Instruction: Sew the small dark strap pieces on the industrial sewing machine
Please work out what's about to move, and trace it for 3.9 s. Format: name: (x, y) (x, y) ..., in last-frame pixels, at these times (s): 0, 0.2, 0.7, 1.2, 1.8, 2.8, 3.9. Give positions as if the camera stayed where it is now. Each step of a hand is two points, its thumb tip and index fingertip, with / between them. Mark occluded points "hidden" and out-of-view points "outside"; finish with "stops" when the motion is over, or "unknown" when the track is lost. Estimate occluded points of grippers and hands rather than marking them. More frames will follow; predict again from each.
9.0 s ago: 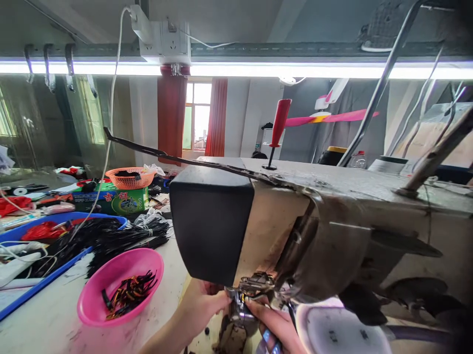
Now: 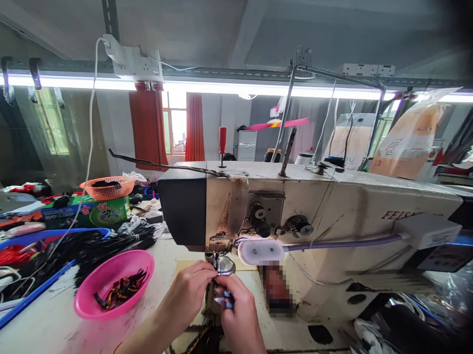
metal thread snips with blue grip: (228, 298) (226, 297) (224, 292) (226, 293) (223, 291) (218, 286) (218, 291)
small dark strap piece: (215, 279) (215, 281) (216, 279) (216, 281) (214, 277) (216, 266) (216, 265)
left hand: (206, 274)/(223, 278) (207, 275)/(223, 279) (206, 273)/(223, 277) (205, 277)/(218, 280) (204, 275)/(218, 277) (211, 268)/(217, 265) (212, 270)/(218, 265)
right hand: (225, 301)/(209, 283) (226, 301)/(209, 281) (225, 295)/(217, 283) (226, 294)/(216, 283) (227, 284)/(217, 276) (223, 269)/(217, 269) (225, 272)/(217, 274)

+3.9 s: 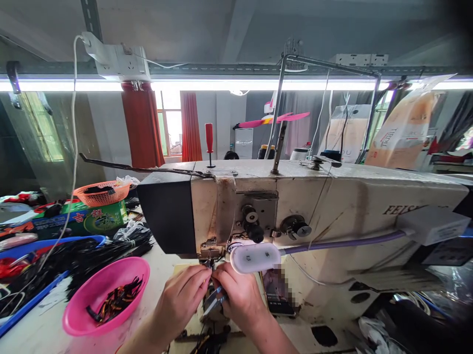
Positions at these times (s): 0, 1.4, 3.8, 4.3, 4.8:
metal thread snips with blue grip: (214, 300) (225, 322) hidden hidden (216, 310)
left hand: (206, 278)/(213, 272) (206, 284)/(216, 280) (202, 272)/(212, 273) (212, 256)/(214, 256) unknown
right hand: (221, 278)/(212, 281) (221, 295)/(210, 285) unknown

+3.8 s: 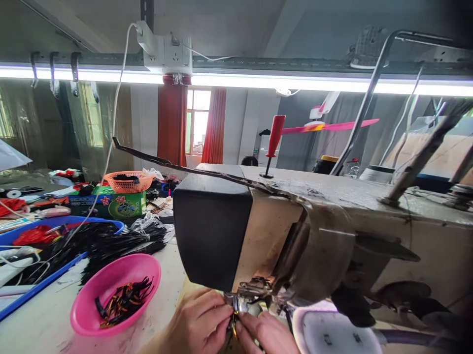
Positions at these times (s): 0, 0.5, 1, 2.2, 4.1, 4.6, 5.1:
metal thread snips with blue grip: hidden hidden outside outside hidden (260, 353) outside
small dark strap piece: (235, 323) (232, 315) (231, 311) (235, 312) (238, 304) (238, 305) (234, 320)
left hand: (224, 308)/(237, 312) (236, 285)/(237, 283) unknown

